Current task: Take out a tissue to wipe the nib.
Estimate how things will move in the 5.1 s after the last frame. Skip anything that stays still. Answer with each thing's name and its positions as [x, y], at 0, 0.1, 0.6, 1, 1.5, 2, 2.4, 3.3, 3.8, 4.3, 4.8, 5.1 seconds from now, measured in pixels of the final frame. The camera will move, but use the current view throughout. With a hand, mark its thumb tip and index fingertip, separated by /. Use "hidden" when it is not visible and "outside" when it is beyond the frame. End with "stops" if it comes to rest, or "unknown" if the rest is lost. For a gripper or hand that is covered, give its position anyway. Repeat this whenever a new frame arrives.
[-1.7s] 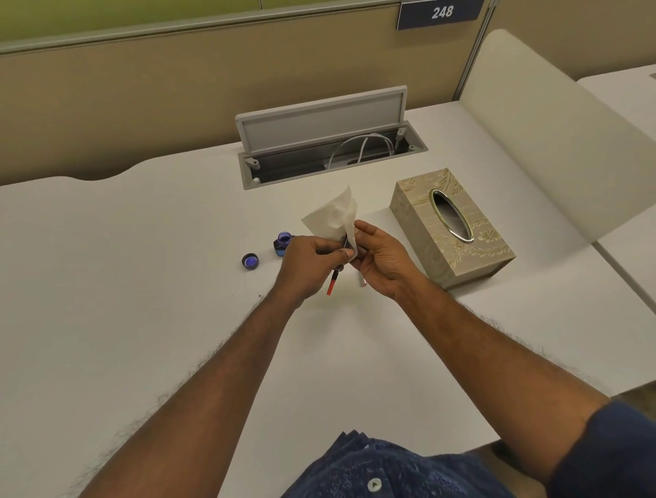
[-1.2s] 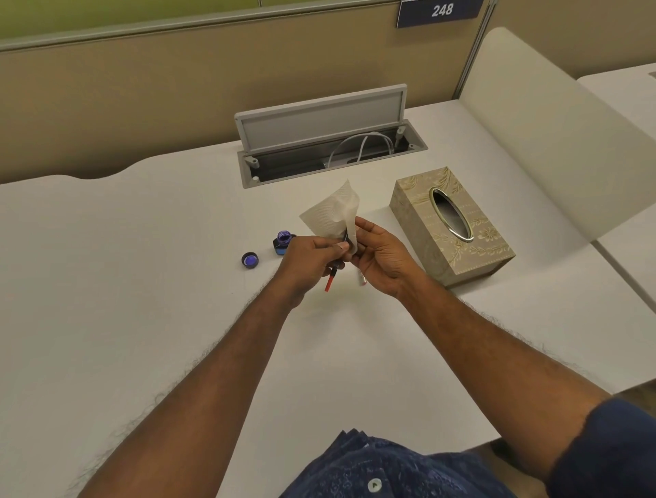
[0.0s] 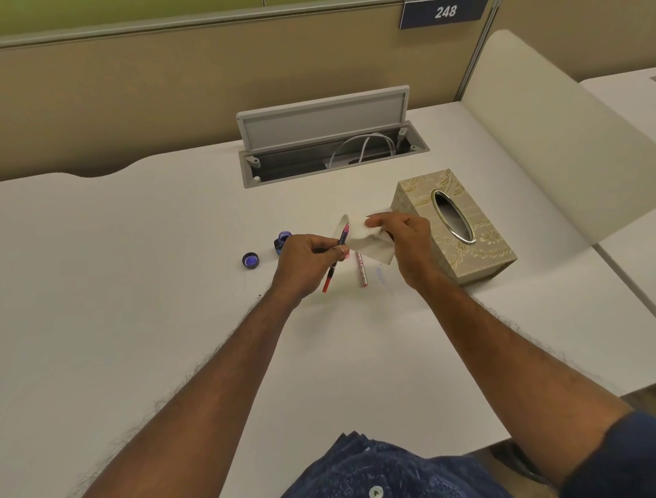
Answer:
white tissue: [365, 236] [364, 237] [362, 236] [359, 232] [354, 233] [360, 228] [356, 243] [349, 234] [354, 240] [354, 238] [363, 225] [365, 235]
fountain pen with pink nib: [336, 258] [336, 258] [336, 259] [335, 255] [336, 257] [335, 257] [338, 254] [335, 258] [339, 256] [340, 256] [335, 255] [329, 246]
left hand: [345, 245]/[345, 245] [345, 246]/[344, 245] [340, 247]/[350, 250] [335, 242]/[344, 241] [334, 241]/[343, 240] [333, 243]/[345, 243] [346, 243]/[338, 235] [351, 247]/[338, 241] [350, 241]/[341, 234] [352, 243]/[343, 234] [345, 246]/[338, 240] [333, 235]/[330, 232]
right hand: [379, 220]/[367, 221] [368, 222]/[364, 220] [365, 221]/[365, 210] [366, 219]/[361, 214] [358, 226]/[356, 221] [369, 217]/[368, 214] [362, 232]/[357, 226] [355, 228]/[368, 222] [355, 228]/[347, 221] [351, 223]/[339, 224] [368, 206]/[362, 205] [370, 224]/[361, 219]

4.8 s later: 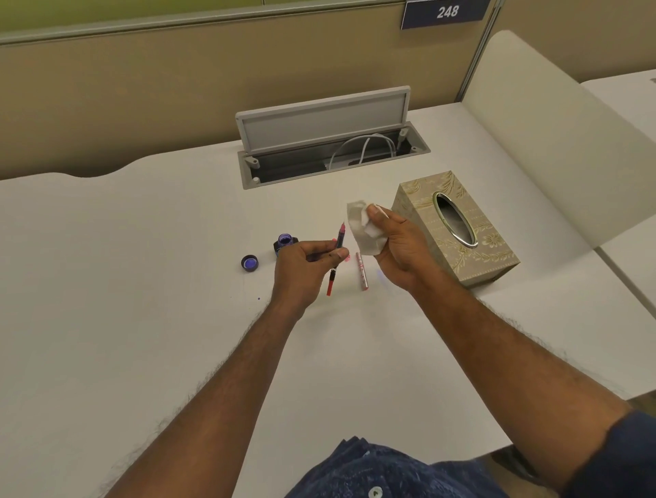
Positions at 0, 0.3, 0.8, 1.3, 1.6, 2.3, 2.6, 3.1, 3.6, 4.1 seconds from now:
white tissue: [365, 228] [366, 238] [342, 247] [329, 248] [325, 249] [323, 246] [317, 241] [319, 240] [323, 240] [323, 233]
fountain pen with pink nib: [336, 259] [330, 250] [337, 253] [325, 254] [322, 251] [319, 248] [313, 242] [314, 241] [321, 243] [319, 235]
translucent pink pen barrel: [362, 271] [362, 271] [362, 271] [362, 271] [362, 271] [358, 253] [345, 287] [341, 291] [336, 270] [330, 261]
left hand: [346, 250]/[340, 243] [334, 239]/[332, 235] [343, 240]/[346, 238] [331, 238]/[332, 238] [324, 240]/[325, 238] [319, 234]/[319, 234] [313, 227]/[308, 229] [314, 229]/[308, 229] [320, 233]/[319, 234] [318, 228]/[318, 225]
right hand: [370, 209]/[363, 207] [372, 228]/[363, 222] [346, 247]/[344, 244] [359, 243]/[357, 246] [374, 273]/[379, 277] [357, 271]/[363, 275] [347, 302]/[353, 301] [341, 302]/[348, 302] [334, 280]/[340, 282] [334, 269]/[331, 269]

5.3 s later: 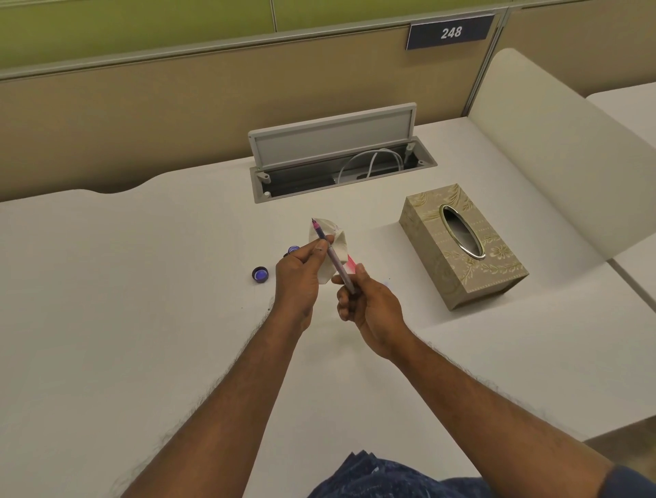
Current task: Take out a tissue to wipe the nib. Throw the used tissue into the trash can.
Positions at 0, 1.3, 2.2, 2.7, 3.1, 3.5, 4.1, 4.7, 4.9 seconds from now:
white tissue: [332, 244] [330, 248] [327, 252] [329, 253] [311, 261] [294, 282] [285, 293] stops
fountain pen with pink nib: [329, 249] [327, 251] [325, 254] [326, 255] [332, 247] [342, 265] [337, 270] stops
left hand: [324, 243]/[325, 236] [321, 246]/[326, 239] [320, 249]/[326, 242] [318, 251]/[324, 247] [312, 264]/[308, 253] [292, 286]/[286, 269] [283, 299]/[276, 282] [277, 298]/[270, 281] [278, 297]/[270, 280]
right hand: [351, 271]/[334, 279] [348, 271]/[329, 284] [338, 278]/[336, 281] [337, 278]/[330, 276] [341, 269]/[339, 268] [349, 281]/[352, 281] [344, 283]/[348, 286] [340, 281]/[347, 281] [339, 281]/[348, 280]

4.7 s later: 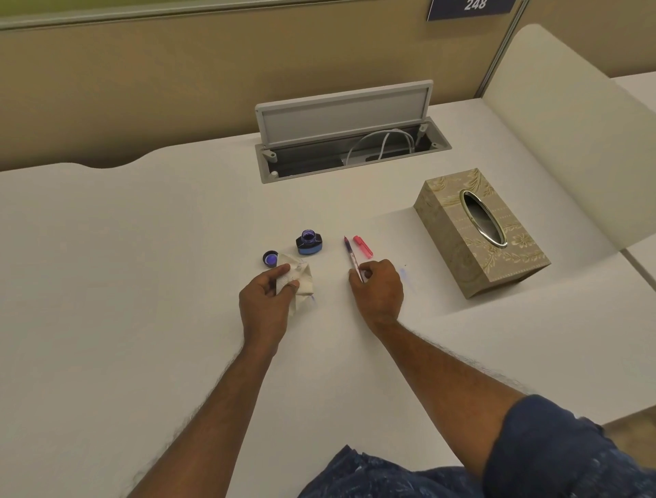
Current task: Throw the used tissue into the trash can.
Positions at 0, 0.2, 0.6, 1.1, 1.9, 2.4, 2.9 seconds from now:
white tissue: [297, 279] [296, 279] [298, 278] [333, 287] [428, 322] [653, 413] outside
left hand: [294, 284]/[286, 266] [295, 283]/[286, 266] [297, 283]/[288, 264] [331, 286]/[316, 269] [431, 325]/[443, 325] [613, 386]/[608, 375] outside
right hand: [356, 267]/[362, 267] [355, 267]/[363, 266] [353, 265]/[366, 265] [335, 316]/[345, 278] [445, 324]/[442, 316] outside/[655, 412] outside

